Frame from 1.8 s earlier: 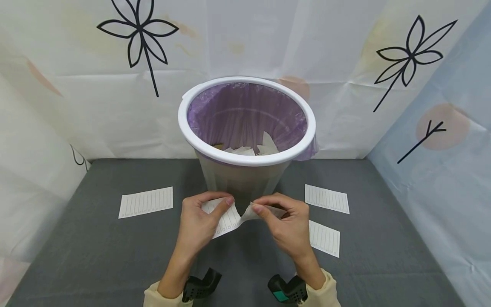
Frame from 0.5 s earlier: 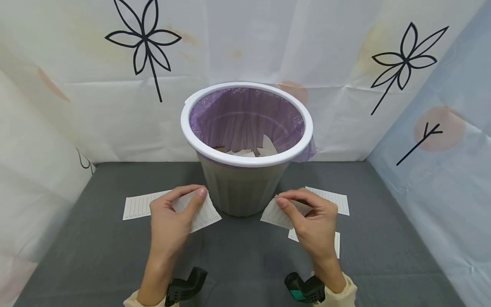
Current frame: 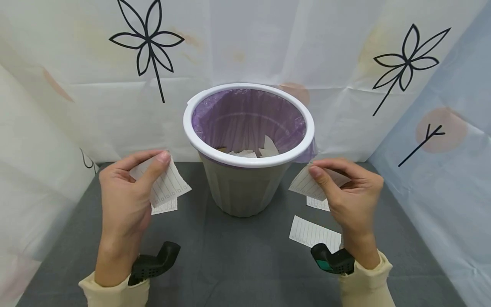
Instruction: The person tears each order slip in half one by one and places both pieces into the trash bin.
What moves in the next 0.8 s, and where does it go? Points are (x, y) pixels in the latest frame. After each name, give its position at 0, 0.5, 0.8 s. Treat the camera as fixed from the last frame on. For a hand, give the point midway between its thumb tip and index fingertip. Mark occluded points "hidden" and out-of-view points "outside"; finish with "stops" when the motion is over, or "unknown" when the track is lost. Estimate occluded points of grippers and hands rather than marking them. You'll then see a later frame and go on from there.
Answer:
torn white order slip half: (165, 182) (161, 126) (184, 98)
torn white order slip half: (312, 182) (338, 125) (334, 102)
left hand: (166, 155) (162, 90) (188, 61)
right hand: (314, 166) (343, 101) (335, 71)

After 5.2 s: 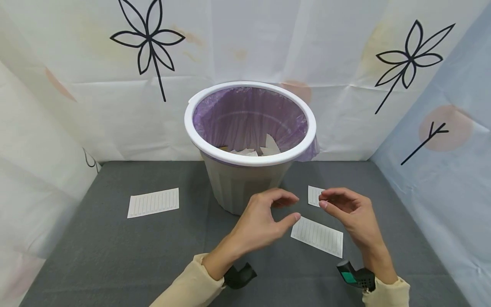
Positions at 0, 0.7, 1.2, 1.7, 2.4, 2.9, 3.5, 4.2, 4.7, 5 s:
white lined order slip: (317, 236) (317, 236) (317, 236) (316, 234) (307, 228) (287, 231) (256, 214) (243, 212) stops
left hand: (299, 211) (305, 217) (304, 219) (305, 226) (291, 224) (265, 227) (245, 213) (249, 206) stops
right hand: (323, 202) (319, 217) (313, 231) (313, 236) (311, 225) (298, 225) (270, 206) (258, 207) (254, 207) (254, 207)

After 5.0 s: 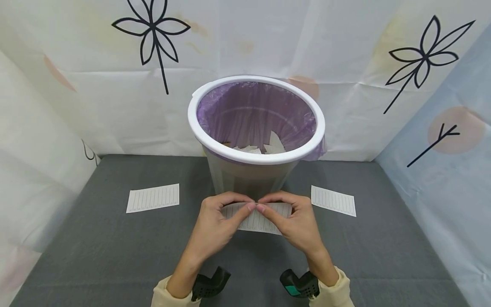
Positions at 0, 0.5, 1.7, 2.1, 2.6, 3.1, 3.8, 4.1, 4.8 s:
white lined order slip: (255, 218) (256, 219) (252, 220) (250, 219) (234, 217) (231, 214) (226, 210) (220, 209) (217, 208)
torn white order slip half: hidden hidden hidden hidden (269, 210) (271, 208) (271, 208) (275, 212) (282, 208)
left hand: (255, 206) (255, 207) (249, 205) (248, 204) (242, 199) (237, 195) (231, 192) (228, 191) (224, 190)
right hand: (258, 207) (258, 208) (256, 207) (257, 206) (259, 206) (263, 204) (267, 204) (268, 204) (279, 198)

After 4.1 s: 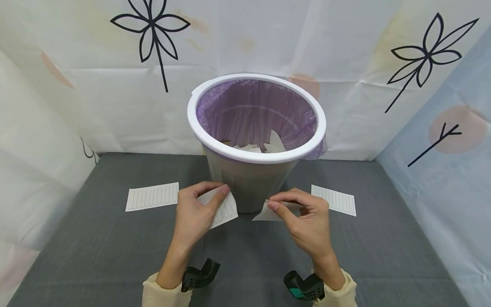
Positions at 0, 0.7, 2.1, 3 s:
white lined order slip: (219, 208) (217, 207) (168, 185) (196, 78)
torn white order slip half: (275, 211) (283, 208) (328, 182) (354, 85)
left hand: (227, 190) (224, 189) (171, 160) (201, 40)
right hand: (268, 204) (279, 198) (331, 170) (359, 53)

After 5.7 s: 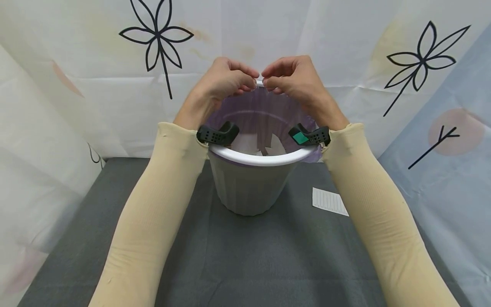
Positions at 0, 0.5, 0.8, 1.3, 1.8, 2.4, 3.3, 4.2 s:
left hand: (255, 80) (260, 67) (262, 73) (241, 100) (221, 147) (211, 184) (209, 198) (148, 187)
right hand: (262, 78) (268, 73) (275, 78) (293, 104) (317, 146) (317, 190) (298, 203) (235, 224)

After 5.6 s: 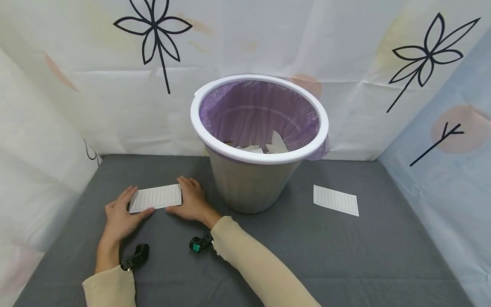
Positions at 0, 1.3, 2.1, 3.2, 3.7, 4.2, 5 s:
white lined order slip: (155, 198) (158, 213) (166, 217) (233, 210) (252, 207) (264, 209) (263, 217)
left hand: (141, 201) (144, 205) (154, 201) (209, 203) (232, 199) (242, 200) (257, 206)
right hand: (170, 193) (170, 201) (187, 206) (251, 205) (274, 200) (284, 201) (272, 207)

